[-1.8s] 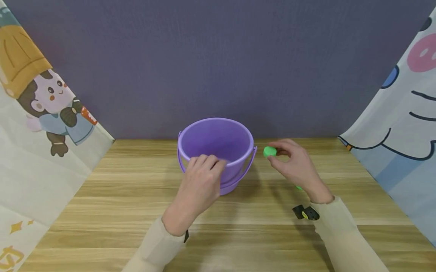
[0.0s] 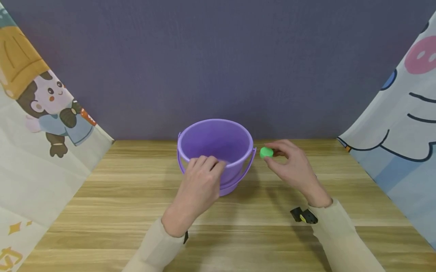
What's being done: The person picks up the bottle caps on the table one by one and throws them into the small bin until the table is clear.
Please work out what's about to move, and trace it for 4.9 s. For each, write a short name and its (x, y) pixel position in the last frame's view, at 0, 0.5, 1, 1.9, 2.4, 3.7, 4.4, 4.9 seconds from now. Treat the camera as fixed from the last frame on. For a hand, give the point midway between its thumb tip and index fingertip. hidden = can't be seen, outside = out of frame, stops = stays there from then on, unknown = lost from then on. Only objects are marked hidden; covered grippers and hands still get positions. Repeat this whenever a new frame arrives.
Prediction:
green bottle cap: (266, 153) (266, 151) (263, 149) (256, 147) (251, 144) (241, 142) hidden hidden
right hand: (268, 154) (268, 152) (265, 149) (256, 147) (251, 146) (242, 142) (246, 142) (253, 143)

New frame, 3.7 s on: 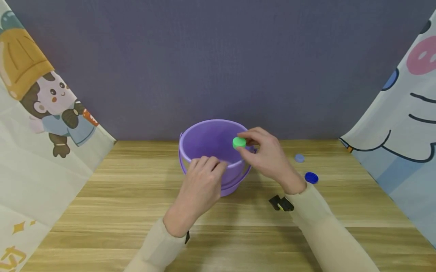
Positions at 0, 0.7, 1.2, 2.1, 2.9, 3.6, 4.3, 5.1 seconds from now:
right hand: (240, 143) (244, 143) (251, 143) (264, 148) (278, 153) (287, 161) (296, 164) (302, 169)

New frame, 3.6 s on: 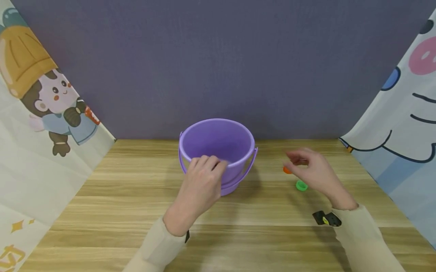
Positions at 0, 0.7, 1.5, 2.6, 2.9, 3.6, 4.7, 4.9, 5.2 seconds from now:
green bottle cap: (302, 186) (302, 186) (302, 186) (303, 186) (302, 185) (301, 184) (293, 176) stops
right hand: (289, 161) (297, 164) (304, 169) (306, 183) (307, 185) (304, 185) (295, 176) stops

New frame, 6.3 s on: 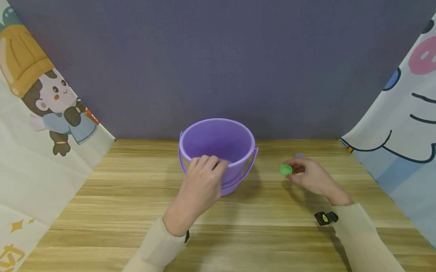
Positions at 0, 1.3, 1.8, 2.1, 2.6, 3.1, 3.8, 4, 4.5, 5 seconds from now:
green bottle cap: (286, 170) (280, 160) (280, 157) (277, 166) (272, 160) (268, 148) (259, 144) (257, 143) (253, 143) (249, 142)
left hand: (223, 170) (228, 170) (230, 171) (223, 181) (223, 179) (228, 172) stops
right hand: (287, 171) (282, 163) (282, 160) (279, 168) (273, 161) (269, 150) (261, 145) (259, 144) (255, 144) (251, 143)

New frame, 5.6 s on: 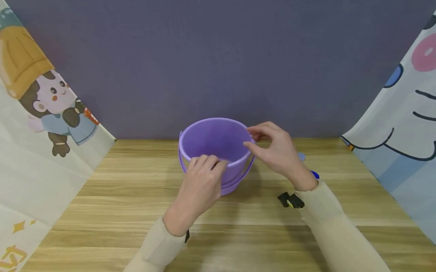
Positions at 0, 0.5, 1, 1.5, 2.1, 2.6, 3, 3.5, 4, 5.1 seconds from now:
right hand: (248, 139) (255, 139) (262, 138) (270, 137) (277, 138) (282, 144) (286, 147) (289, 150) (289, 153) (292, 160)

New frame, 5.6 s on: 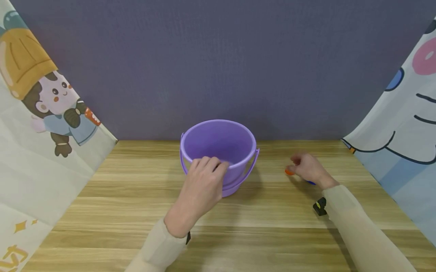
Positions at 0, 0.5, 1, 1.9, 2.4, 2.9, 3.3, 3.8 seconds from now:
orange bottle cap: (289, 172) (289, 169) (290, 169) (288, 164) (285, 164) (285, 163) (283, 162) (281, 160)
right hand: (292, 163) (292, 168) (293, 170) (289, 165) (287, 165) (287, 164) (285, 163) (283, 162)

